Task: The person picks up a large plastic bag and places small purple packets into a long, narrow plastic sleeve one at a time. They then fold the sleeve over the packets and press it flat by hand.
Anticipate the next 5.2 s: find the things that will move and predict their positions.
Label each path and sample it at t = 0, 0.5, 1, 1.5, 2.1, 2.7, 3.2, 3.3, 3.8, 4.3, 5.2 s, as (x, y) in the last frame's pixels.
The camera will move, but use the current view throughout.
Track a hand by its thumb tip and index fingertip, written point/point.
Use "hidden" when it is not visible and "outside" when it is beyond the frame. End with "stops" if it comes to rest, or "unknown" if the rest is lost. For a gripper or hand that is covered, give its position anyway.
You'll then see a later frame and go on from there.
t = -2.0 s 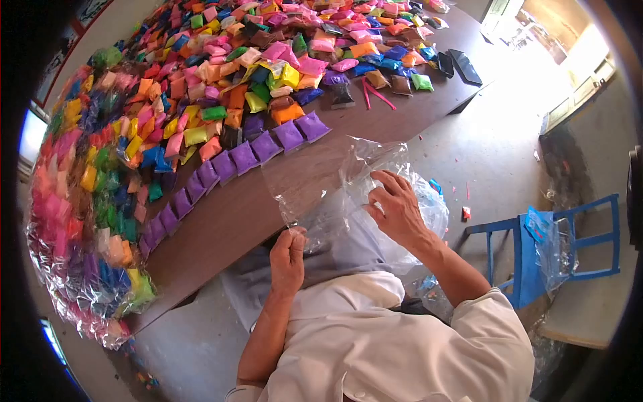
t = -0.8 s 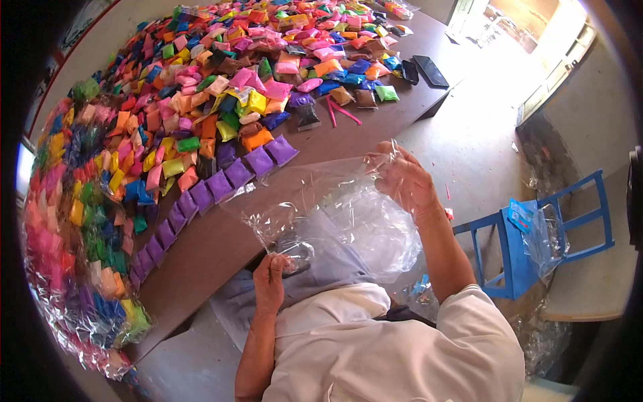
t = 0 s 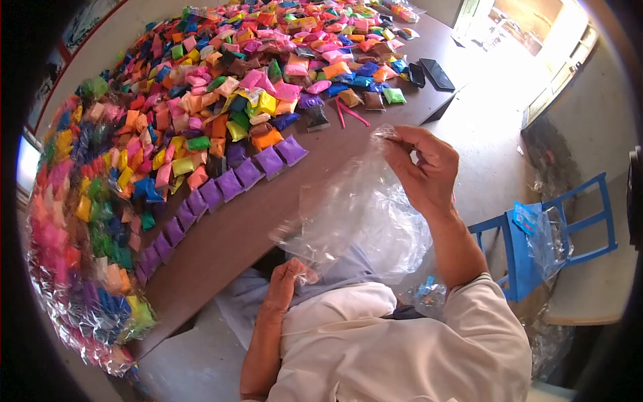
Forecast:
clear plastic sleeve: (340, 209) (305, 192) (317, 214) (329, 228) (322, 219) (313, 239) (306, 257) (302, 262) (275, 219) (282, 232) (281, 231)
left hand: (297, 261)/(310, 273) (272, 258)/(293, 262) (237, 257)/(270, 255) (252, 263)/(275, 272) (244, 267)/(269, 277) (233, 274)/(249, 288) (235, 275)/(250, 296) (236, 275)/(252, 295) (241, 276)/(261, 290) (224, 284)/(253, 288) (241, 280)/(256, 290)
right hand: (384, 146)/(387, 131) (357, 132)/(348, 129) (360, 149)/(361, 157) (367, 172)/(366, 178) (380, 154)/(364, 143) (356, 184)/(345, 145) (352, 229)/(341, 212) (346, 199)/(345, 197) (346, 140)/(343, 150) (342, 166)/(342, 175) (342, 163)/(340, 165)

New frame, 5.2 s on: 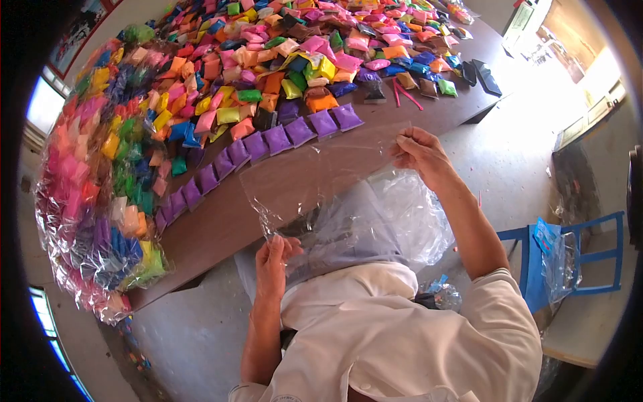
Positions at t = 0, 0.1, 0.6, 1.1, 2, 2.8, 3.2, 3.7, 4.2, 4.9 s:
clear plastic sleeve: (330, 191) (325, 190) (327, 190) (331, 204) (414, 153) hidden hidden hidden hidden hidden
large translucent plastic bag: (412, 219) (412, 219) (412, 219) (412, 219) (412, 219) (412, 219) (423, 209) (441, 208) (439, 217) (435, 204)
left hand: (275, 236)/(289, 249) (274, 236)/(287, 247) (278, 238)/(289, 246) (280, 241)/(292, 250) (329, 217)/(336, 234) (364, 200)/(364, 213) (364, 197)/(363, 211) (422, 204)/(408, 218) (416, 206)/(405, 219) (407, 195)/(402, 213)
right hand: (400, 136)/(396, 138) (403, 133)/(396, 136) (390, 193)/(386, 161) (372, 204)/(366, 189) (465, 158)/(456, 147) (460, 240)/(464, 238) (420, 221)/(422, 214) (421, 235)/(427, 212) (426, 229)/(421, 230) (433, 190)/(433, 187)

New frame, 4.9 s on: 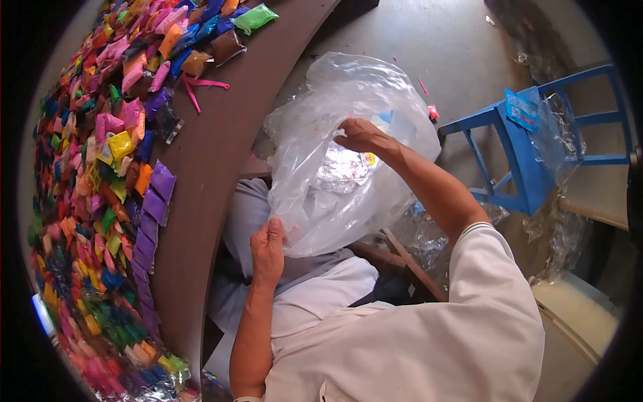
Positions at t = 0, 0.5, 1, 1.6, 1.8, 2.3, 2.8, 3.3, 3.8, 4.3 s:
large translucent plastic bag: (347, 161) (360, 174) (348, 176) (346, 182) (345, 180) (352, 189) (337, 207) (287, 244) stops
clear plastic sleeve: hidden hidden hidden hidden hidden hidden (355, 166) (175, 296) (187, 301) (193, 312)
left hand: (275, 218)/(291, 229) (279, 218)/(296, 228) (292, 226)/(309, 237) (283, 234)/(308, 246) (280, 235)/(303, 240) (263, 227)/(288, 241) (272, 245)/(284, 252) (207, 291)/(237, 280) (190, 327)/(213, 316) (201, 337)/(215, 341)
right hand: (336, 144)/(337, 134) (384, 217)/(385, 215) (342, 187)/(339, 175) (298, 194)/(293, 180) (298, 197)/(291, 183) (338, 201)/(338, 199) (365, 117)/(348, 122) (154, 247)/(122, 230) (155, 255)/(137, 236) (174, 292)/(171, 264)

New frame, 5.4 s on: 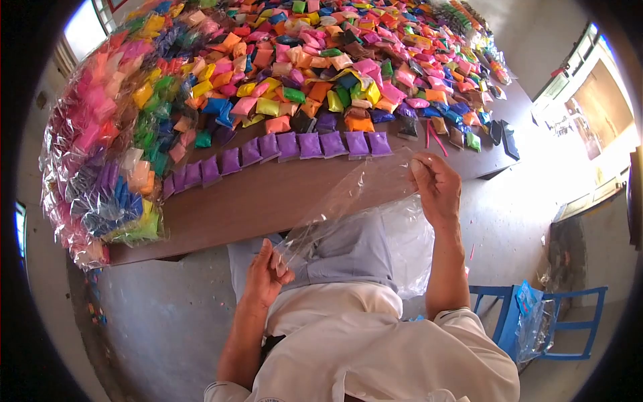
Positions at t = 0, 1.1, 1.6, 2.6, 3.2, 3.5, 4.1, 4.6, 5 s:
clear plastic sleeve: (347, 213) (342, 215) (346, 220) (344, 224) (332, 224) (336, 227) (339, 238) (346, 243) (347, 245)
left hand: (262, 241)/(273, 260) (249, 247)/(276, 243) (263, 261)/(281, 247) (283, 272)/(285, 261) (273, 256)/(281, 249) (274, 255)/(289, 267) (284, 255)/(295, 268) (289, 258)/(296, 272) (292, 259)/(299, 273)
right hand: (415, 162)/(411, 160) (411, 177)/(409, 182) (406, 181)/(404, 187) (402, 184)/(403, 191) (385, 196)/(385, 197) (391, 196)/(396, 183) (357, 228)/(348, 198) (333, 227)/(326, 218) (318, 223)/(322, 219)

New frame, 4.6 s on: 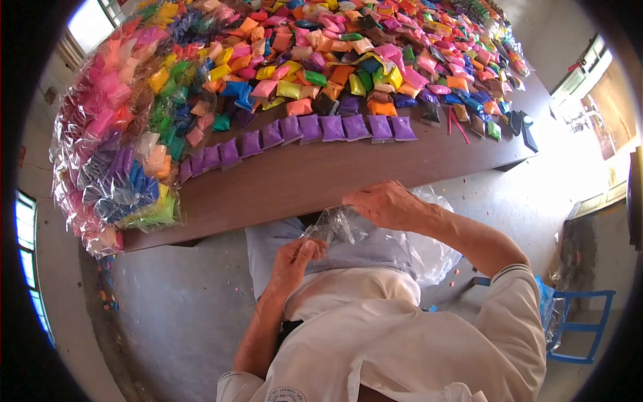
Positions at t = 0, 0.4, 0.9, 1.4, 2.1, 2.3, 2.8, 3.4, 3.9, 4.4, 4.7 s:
clear plastic sleeve: (370, 227) (371, 229) (362, 225) (363, 226) (367, 208) (364, 218) (371, 224) (368, 226) (371, 226) (360, 227) (359, 227)
left hand: (311, 242)/(318, 257) (314, 242)/(320, 257) (317, 244)/(317, 235) (324, 229)/(317, 223) (309, 227)/(312, 227) (305, 225)/(308, 224) (315, 223)/(319, 221) (302, 230)/(305, 229) (320, 228)/(323, 229) (313, 225)/(319, 240) (314, 222)/(320, 237)
right hand: (358, 210)/(350, 201) (343, 205)/(347, 202) (342, 203)/(349, 199) (338, 214)/(353, 206) (369, 246)/(371, 230) (361, 265)/(358, 244) (330, 269)/(322, 239) (356, 256)/(360, 247) (371, 241)/(365, 237) (324, 267)/(317, 251) (323, 269)/(317, 247)

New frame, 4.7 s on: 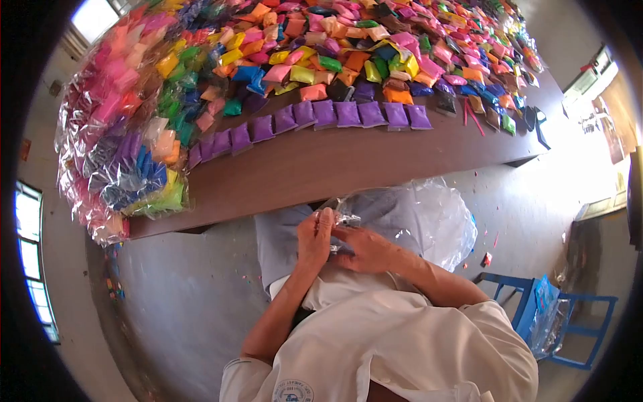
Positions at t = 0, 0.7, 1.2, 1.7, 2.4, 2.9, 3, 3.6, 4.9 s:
clear plastic sleeve: (374, 216) (369, 210) (381, 228) (383, 232) (390, 213) (406, 213) (409, 212) (406, 209) (370, 209)
left hand: (328, 209)/(333, 225) (324, 213)/(333, 225) (334, 216)/(342, 228) (340, 217)/(345, 235) (337, 212)/(340, 237) (353, 213)/(351, 237) (355, 214)/(352, 238) (348, 210)/(348, 239) (297, 222)/(309, 246)
right hand: (336, 258)/(329, 236) (356, 227)/(355, 203) (351, 213)/(341, 198) (342, 209)/(349, 206) (295, 280)/(295, 274) (280, 333)/(267, 320) (283, 333)/(271, 320) (279, 336)/(262, 322) (395, 275)/(398, 257)

